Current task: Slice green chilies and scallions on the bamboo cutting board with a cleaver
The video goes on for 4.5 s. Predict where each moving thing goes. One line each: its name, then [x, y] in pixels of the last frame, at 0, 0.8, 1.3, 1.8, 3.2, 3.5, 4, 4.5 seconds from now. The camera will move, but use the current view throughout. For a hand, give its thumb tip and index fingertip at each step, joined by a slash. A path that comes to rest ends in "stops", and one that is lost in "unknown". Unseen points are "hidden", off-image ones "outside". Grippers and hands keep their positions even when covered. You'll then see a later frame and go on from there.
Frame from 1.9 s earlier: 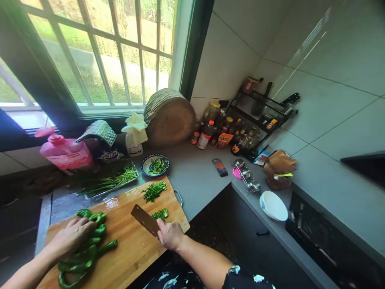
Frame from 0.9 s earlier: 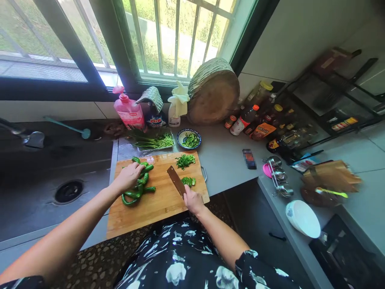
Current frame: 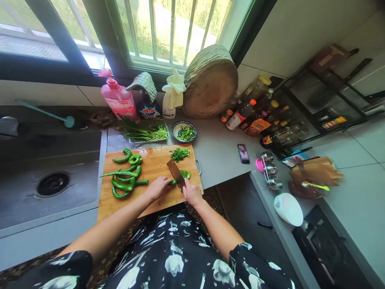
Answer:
cleaver: [176, 173] [173, 174] [173, 175] [169, 173] [169, 177] [169, 174] stops
left hand: [169, 185]/[173, 182] [170, 186]/[173, 183] [168, 187]/[173, 184] [167, 187]/[172, 184] [165, 187]/[171, 184] stops
right hand: [184, 188]/[185, 178] [182, 189]/[182, 184] [181, 189]/[182, 185] [179, 188]/[178, 185] [180, 191]/[180, 188] [179, 187]/[179, 183] [178, 191]/[177, 185] [177, 186]/[177, 180]

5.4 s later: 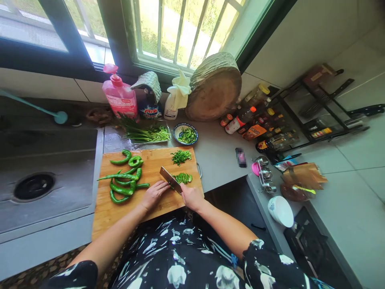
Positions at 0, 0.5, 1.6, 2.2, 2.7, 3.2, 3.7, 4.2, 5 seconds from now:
cleaver: [171, 180] [169, 179] [169, 178] [163, 176] [166, 174] [173, 174] [172, 183] [169, 175] [165, 175]
right hand: [183, 194]/[181, 184] [181, 191]/[178, 183] [182, 193]/[180, 184] [176, 190]/[174, 182] [179, 190]/[176, 180] [181, 189]/[180, 179] [182, 197]/[181, 186] [178, 189]/[178, 179] [175, 190]/[175, 180]

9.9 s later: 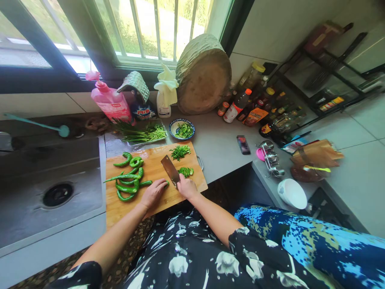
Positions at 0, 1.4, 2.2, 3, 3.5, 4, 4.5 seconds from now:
right hand: [178, 183]/[180, 175] [175, 186]/[176, 180] [176, 187]/[177, 180] [175, 190]/[176, 182] [177, 191]/[177, 182] [176, 185]/[177, 178] [182, 184]/[183, 176]

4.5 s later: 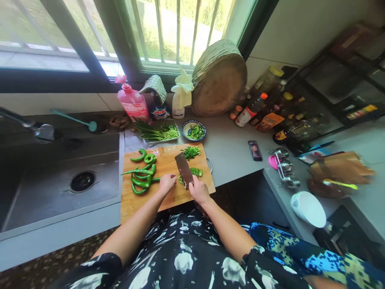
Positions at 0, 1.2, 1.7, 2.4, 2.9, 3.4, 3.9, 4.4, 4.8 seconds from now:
cleaver: [183, 169] [183, 173] [183, 173] [184, 173] [182, 173] [180, 173] [177, 171] stops
green chili pepper: [154, 181] [154, 181] [158, 179] [171, 178] [177, 180] [177, 179] stops
left hand: [178, 178]/[178, 177] [139, 168]/[141, 167] [159, 179]/[160, 178] [173, 179]/[174, 177] [177, 183]/[180, 182] stops
right hand: [192, 184]/[192, 176] [191, 187]/[192, 180] [190, 188]/[192, 180] [191, 187]/[193, 180] [190, 187]/[192, 181] [189, 189]/[189, 184] [186, 185]/[186, 179] stops

